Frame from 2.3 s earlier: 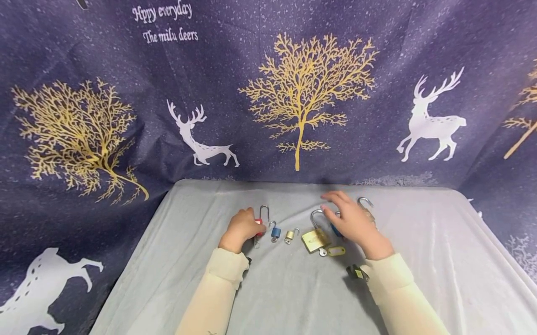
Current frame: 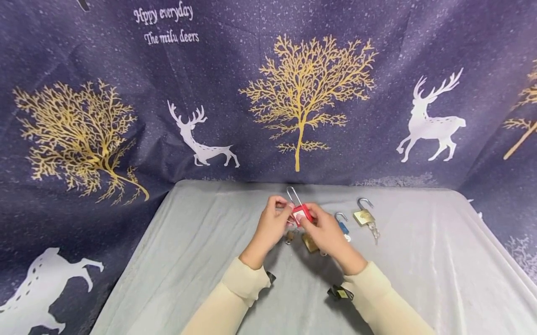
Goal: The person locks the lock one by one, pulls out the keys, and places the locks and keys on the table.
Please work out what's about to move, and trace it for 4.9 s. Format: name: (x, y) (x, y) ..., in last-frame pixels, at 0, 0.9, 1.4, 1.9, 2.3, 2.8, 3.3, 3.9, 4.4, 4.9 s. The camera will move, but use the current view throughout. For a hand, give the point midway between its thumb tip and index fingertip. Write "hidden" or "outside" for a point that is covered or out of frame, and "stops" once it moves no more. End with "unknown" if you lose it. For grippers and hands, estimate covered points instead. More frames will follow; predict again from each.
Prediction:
red padlock: (302, 215) (299, 216) (300, 213) (296, 207) (290, 202) (290, 202) (291, 203) (291, 203) stops
left hand: (290, 203) (283, 196) (290, 196) (286, 195) (279, 191) (280, 191) (281, 192) (280, 192) (280, 192) (276, 190)

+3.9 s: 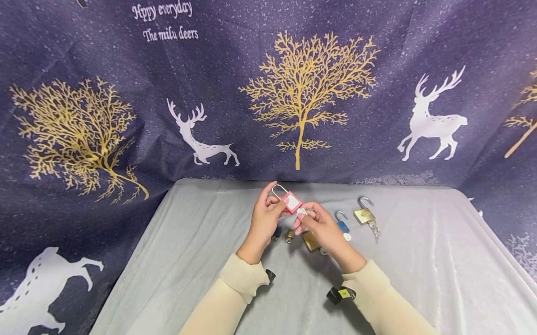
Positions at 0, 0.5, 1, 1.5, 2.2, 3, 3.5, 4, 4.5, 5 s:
red padlock: (291, 202) (291, 202) (288, 200) (284, 200) (271, 206) (242, 224) (236, 230) (234, 230) stops
silver keys of the red padlock: (301, 212) (301, 212) (299, 212) (299, 215) (319, 210) (383, 222) (402, 238) (400, 244) (400, 242) hidden
left hand: (281, 191) (281, 191) (277, 189) (273, 187) (266, 199) (238, 216) (233, 221) (231, 224) (244, 219) (268, 223)
right hand: (298, 215) (297, 216) (295, 215) (296, 219) (319, 212) (382, 227) (403, 241) (404, 247) (403, 245) (390, 228)

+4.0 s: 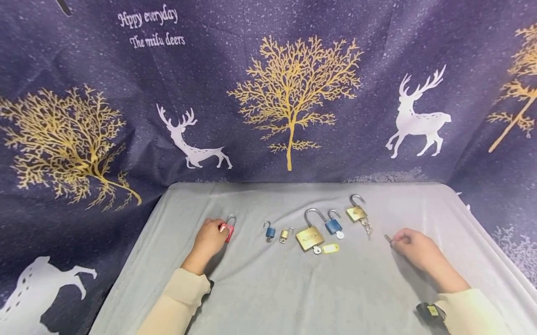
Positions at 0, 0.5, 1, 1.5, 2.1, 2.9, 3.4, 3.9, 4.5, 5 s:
small blue padlock: (270, 233) (270, 233) (270, 233) (272, 229) (273, 222) (289, 213) (292, 217) (295, 216) stops
small silver key of the blue padlock: (268, 240) (268, 240) (268, 240) hidden hidden (289, 225) (290, 227) (294, 226) stops
left hand: (224, 226) (237, 221) (261, 224) (271, 233) (270, 230) (289, 216) (291, 216) stops
right hand: (394, 242) (393, 241) (380, 225) (358, 218) (328, 210) (297, 208) (295, 209) (297, 206) stops

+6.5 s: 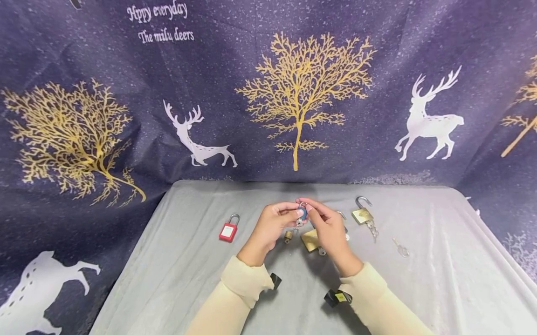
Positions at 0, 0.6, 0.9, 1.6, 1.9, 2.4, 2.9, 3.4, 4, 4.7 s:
small blue padlock: (302, 213) (300, 209) (298, 204) (296, 203) (298, 203) (298, 203) (299, 203) (294, 201) (280, 198) (247, 209)
small silver key of the blue padlock: (300, 222) (300, 220) (302, 216) (300, 211) (303, 212) (302, 212) (304, 211) (301, 208) (312, 205) (342, 207)
left hand: (300, 211) (299, 207) (296, 204) (293, 204) (295, 205) (296, 204) (295, 205) (291, 201) (278, 197) (244, 205)
right hand: (304, 204) (305, 203) (305, 209) (300, 210) (300, 212) (303, 210) (304, 209) (302, 208) (315, 203) (343, 208)

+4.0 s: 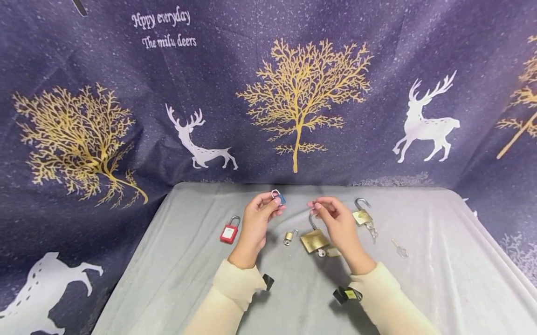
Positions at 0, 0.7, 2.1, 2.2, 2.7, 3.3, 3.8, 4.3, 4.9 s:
small blue padlock: (280, 199) (248, 210) (216, 236) stops
small silver key of the blue padlock: (311, 206) (341, 208) (406, 234) (407, 236) (406, 242) (406, 243) (408, 244) stops
left hand: (278, 199) (245, 206) (214, 236) (214, 236) (210, 225) (242, 216) (274, 227) (285, 233) (286, 239)
right hand: (314, 204) (342, 210) (408, 235) (409, 238) (409, 242) (411, 244) (390, 226) (357, 220) (319, 210)

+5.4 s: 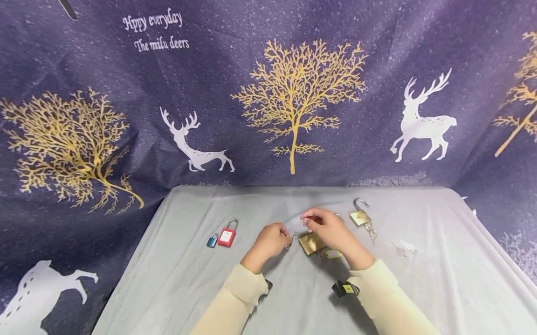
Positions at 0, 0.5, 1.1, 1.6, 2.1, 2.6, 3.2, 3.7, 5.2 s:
small brass padlock with key: (290, 238) (297, 227) (300, 224) (302, 223) (300, 221) (300, 220) (299, 219) (298, 219) (293, 212)
left hand: (288, 240) (297, 227) (301, 223) (300, 224) (303, 220) (302, 219) (301, 218) (301, 219) (293, 211)
right hand: (302, 221) (301, 220) (300, 217) (302, 213) (301, 211) (301, 210) (299, 212) (300, 212) (298, 217)

